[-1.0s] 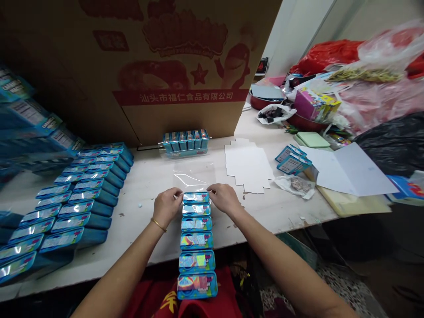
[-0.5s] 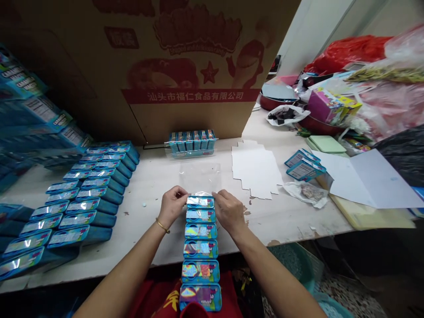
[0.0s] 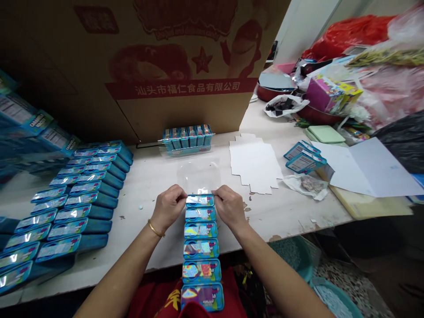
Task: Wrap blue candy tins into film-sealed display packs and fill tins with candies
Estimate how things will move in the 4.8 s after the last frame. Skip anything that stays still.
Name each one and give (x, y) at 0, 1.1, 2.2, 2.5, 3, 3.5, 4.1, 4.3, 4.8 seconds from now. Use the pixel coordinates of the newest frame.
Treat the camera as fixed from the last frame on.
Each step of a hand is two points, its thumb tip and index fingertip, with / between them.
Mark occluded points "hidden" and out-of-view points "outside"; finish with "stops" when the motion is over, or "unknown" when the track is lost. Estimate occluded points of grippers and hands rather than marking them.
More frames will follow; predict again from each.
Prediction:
display pack of blue candy tins: (201, 246) (201, 202) (194, 220) (198, 220) (184, 209) (176, 206) (170, 210) stops
clear plastic film sleeve: (199, 178) (198, 188) (193, 215) (198, 218) (185, 209) (177, 205) (170, 212) stops
left hand: (184, 198)/(185, 201) (190, 222)/(191, 223) (173, 260)/(175, 259) (177, 259)/(181, 254) (156, 244)/(158, 245) (149, 252)/(148, 237) (131, 246)/(137, 247) (135, 245)/(135, 240) (120, 237)/(119, 236)

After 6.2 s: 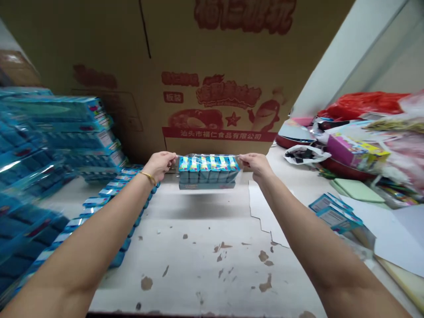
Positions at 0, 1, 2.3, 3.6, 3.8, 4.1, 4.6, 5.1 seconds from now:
display pack of blue candy tins: (208, 170) (214, 161) stops
clear plastic film sleeve: (208, 171) (214, 163) stops
white and blue folding cardboard tray: (266, 210) (282, 205) (211, 275) (210, 265) (208, 256) (206, 252) (204, 251) (204, 262)
left hand: (178, 156)/(175, 159) (183, 258)/(181, 254) (192, 308)/(189, 308) (205, 299)/(202, 297) (207, 297)/(203, 300) (202, 291)/(207, 287) (205, 301)/(206, 298) (202, 302)/(210, 290)
right hand: (237, 156)/(242, 160) (282, 238)/(279, 229) outside outside/(206, 315) outside/(210, 294) (225, 304)/(215, 285) (224, 307)/(214, 285) outside/(204, 308)

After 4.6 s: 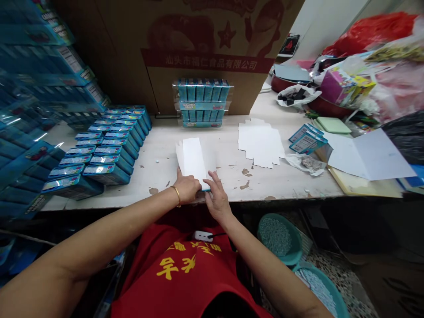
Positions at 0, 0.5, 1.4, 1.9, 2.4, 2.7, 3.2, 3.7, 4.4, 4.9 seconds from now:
white and blue folding cardboard tray: (195, 162) (194, 165) (188, 208) (194, 213) (193, 218) (193, 218) (192, 218) (199, 175) (199, 174) (216, 180)
left hand: (197, 194)/(198, 193) (195, 192)/(200, 187) (170, 175)/(174, 165) (181, 174)/(182, 180) (185, 178)/(181, 172) (186, 173)/(183, 175) (182, 179)/(184, 179) (193, 199)/(197, 183) (193, 187)/(189, 187) (190, 181)/(203, 171)
right hand: (211, 193)/(203, 181) (204, 200)/(196, 191) (187, 184)/(180, 179) (199, 172)/(196, 174) (198, 175)/(193, 169) (193, 172)/(196, 177) (186, 181)/(183, 179) (226, 174)/(227, 176) (207, 188)/(210, 186) unknown

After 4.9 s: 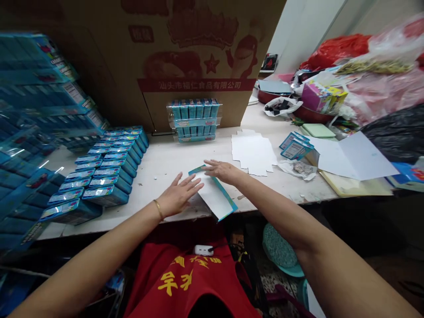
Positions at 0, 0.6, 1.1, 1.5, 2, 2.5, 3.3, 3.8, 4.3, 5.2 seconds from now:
white and blue folding cardboard tray: (213, 193) (207, 192) (201, 190) (185, 186) (183, 191) (176, 195) stops
pair of blue candy tins: hidden hidden (111, 168) (111, 168) (111, 168) (111, 168) (111, 168) (112, 163) (128, 164) (177, 160)
pair of blue candy tins: (107, 192) (107, 192) (107, 192) (107, 192) (107, 192) (107, 192) (105, 193) (108, 193) (127, 188) (126, 187)
left hand: (188, 196)/(200, 184) (198, 205)/(197, 203) (193, 195)/(188, 188) (172, 204)/(174, 200) (174, 199)/(174, 191) (103, 215)/(88, 205) (91, 206)/(90, 189) (92, 197)/(102, 183) (123, 194)/(123, 180) (125, 195)/(121, 181)

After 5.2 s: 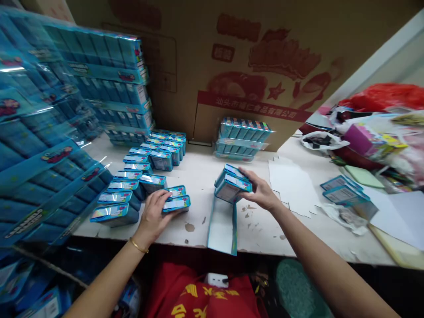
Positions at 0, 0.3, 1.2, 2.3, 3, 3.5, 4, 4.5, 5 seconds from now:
white and blue folding cardboard tray: (223, 223) (223, 223) (223, 223) (216, 217) (216, 217) (221, 216) stops
pair of blue candy tins: (233, 183) (231, 189) (217, 184) (219, 177) stops
pair of blue candy tins: (175, 200) (174, 198) (173, 201) (214, 197) (215, 194) (223, 198) stops
blue candy tin: (153, 185) (153, 185) (153, 185) (153, 185) (153, 185) (154, 185) (170, 219) (170, 214) (193, 227)
blue candy tin: (114, 215) (114, 215) (114, 215) (114, 215) (114, 215) (114, 215) (124, 222) (174, 229) (197, 252)
left hand: (174, 209)/(173, 193) (175, 208)/(172, 193) (178, 212)/(167, 188) (204, 224)/(207, 205) (205, 214)/(208, 197) (175, 226)/(173, 212) (124, 226)/(117, 217) (177, 244)/(160, 209) (188, 253)/(170, 212)
right hand: (238, 192)/(237, 167) (238, 200)/(237, 176) (223, 198)/(229, 171) (218, 214)/(214, 190) (223, 213)/(213, 188) (155, 190)/(153, 169) (172, 223)/(161, 214) (179, 240)/(168, 205) (200, 257)/(198, 220)

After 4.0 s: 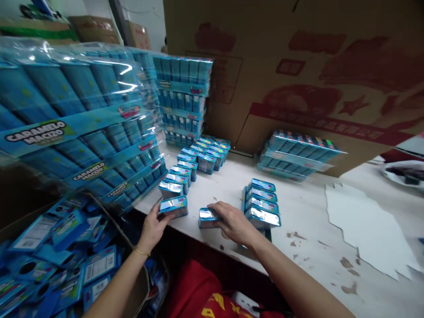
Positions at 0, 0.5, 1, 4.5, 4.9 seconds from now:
blue candy tin: (211, 217) (213, 214) (247, 237) hidden hidden
blue candy tin: (174, 208) (216, 228) (248, 258) hidden hidden
clear plastic film sleeve: hidden hidden hidden outside (332, 240)
left hand: (175, 211)/(169, 201) (218, 242)/(204, 205) (230, 256)/(216, 210) unknown
right hand: (216, 221)/(207, 210) (220, 239)/(216, 203) (248, 264)/(253, 225) outside (369, 288)/(358, 286)

